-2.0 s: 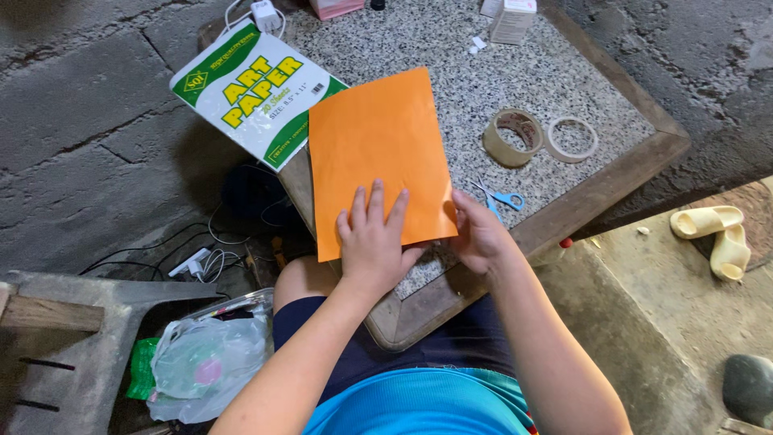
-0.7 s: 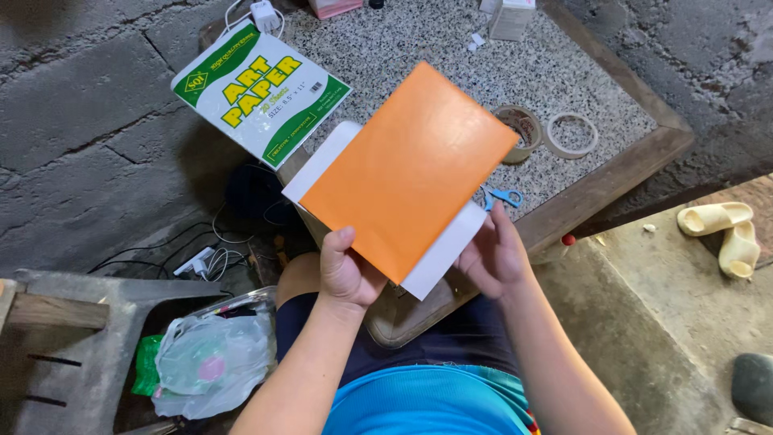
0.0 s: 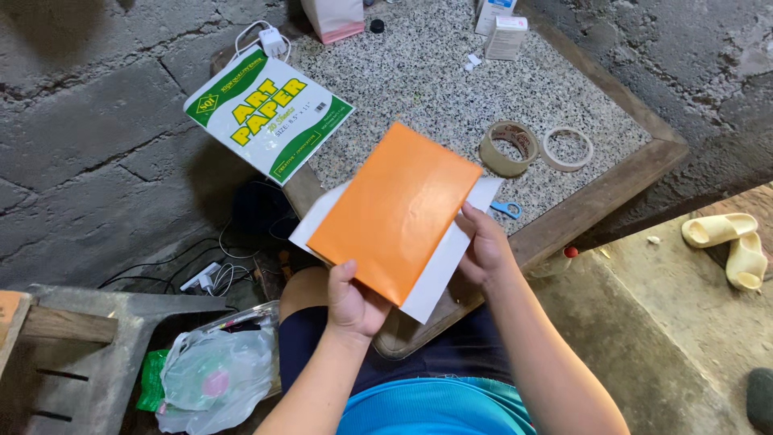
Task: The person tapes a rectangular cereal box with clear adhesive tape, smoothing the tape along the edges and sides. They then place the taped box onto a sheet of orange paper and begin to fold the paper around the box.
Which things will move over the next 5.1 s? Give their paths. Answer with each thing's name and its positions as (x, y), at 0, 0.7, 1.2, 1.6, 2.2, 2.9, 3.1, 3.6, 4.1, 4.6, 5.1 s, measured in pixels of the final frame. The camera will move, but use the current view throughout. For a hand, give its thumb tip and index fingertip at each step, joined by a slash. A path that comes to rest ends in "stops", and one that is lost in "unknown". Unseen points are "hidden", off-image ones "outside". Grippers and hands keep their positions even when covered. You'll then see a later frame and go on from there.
box wrapped in orange paper: (395, 211) (391, 242) (400, 240) (395, 230) (396, 227) (393, 226) (392, 226) (390, 227) (386, 227) (385, 223) (384, 219)
orange paper sheet with white back: (396, 230) (397, 236) (404, 237) (396, 219) (393, 219) (392, 219) (392, 218) (394, 218) (392, 216) (381, 212) (385, 210)
left hand: (350, 262)/(370, 229) (354, 277)/(372, 251) (369, 279)/(377, 285) (383, 321)/(371, 304) (371, 297)/(366, 244) (382, 294)/(367, 245) (380, 293)/(366, 246) (376, 295)/(361, 248) (375, 298)/(352, 247) (372, 290)/(334, 247) (370, 286)/(339, 245)
right hand: (470, 201)/(446, 196) (477, 192)/(461, 188) (453, 200)/(449, 182) (438, 174)/(448, 144) (438, 276)/(451, 224) (442, 288)/(444, 230) (442, 286)/(443, 231) (442, 287)/(443, 232) (443, 284)/(443, 229) (423, 264)/(449, 217) (423, 268)/(448, 217)

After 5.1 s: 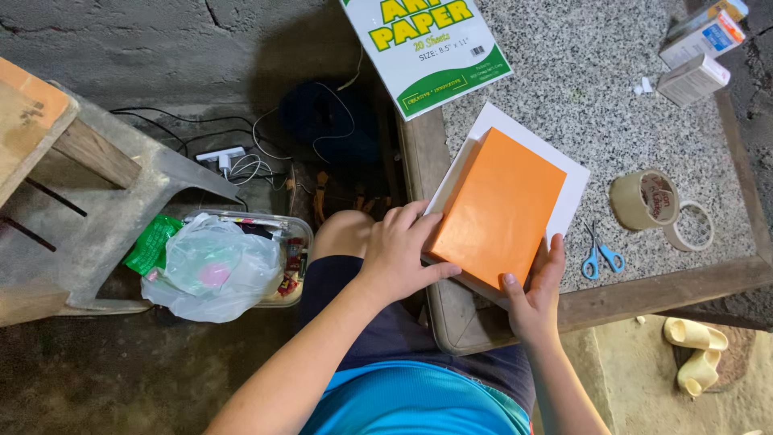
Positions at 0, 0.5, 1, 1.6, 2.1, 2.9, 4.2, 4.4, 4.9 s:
box wrapped in orange paper: (496, 208) (499, 215) (497, 211) (512, 216) (505, 214) (515, 211) (515, 124) stops
orange paper sheet with white back: (500, 198) (501, 209) (503, 209) (518, 216) (521, 220) (534, 232) (514, 253) (519, 258) (532, 264)
left hand: (458, 272)/(437, 213) (428, 274)/(431, 210) (433, 276)/(432, 211) (496, 286)/(486, 222) (519, 296)/(495, 204) (481, 293)/(474, 182) (433, 349)/(452, 284) (418, 324)/(435, 303) (440, 289)/(437, 282)
right hand: (507, 274)/(558, 235) (492, 285)/(556, 242) (485, 285)/(553, 239) (565, 283)/(576, 259) (531, 289)/(538, 259) (501, 319)/(518, 280) (535, 324)/(544, 285) (534, 344)/(541, 298) (560, 331)/(562, 324)

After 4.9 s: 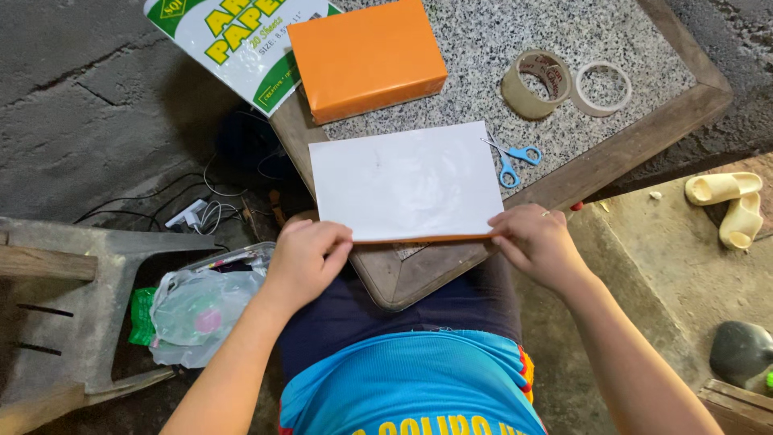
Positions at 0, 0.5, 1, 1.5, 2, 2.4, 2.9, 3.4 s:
orange paper sheet with white back: (407, 187) (401, 181) (395, 174) (392, 173) (390, 172) (392, 173) (394, 168) (393, 166)
left hand: (349, 243)/(346, 238) (340, 214)/(333, 210) (338, 211)/(330, 207) (332, 204)/(324, 203) (331, 203)/(322, 200) (330, 200)/(323, 198) (335, 205)/(311, 175) (452, 259)/(442, 197)
right hand: (495, 240)/(496, 232) (493, 207)/(505, 207) (489, 192)/(498, 188) (486, 194)/(495, 178) (490, 197)/(498, 163) (487, 195)/(496, 170) stops

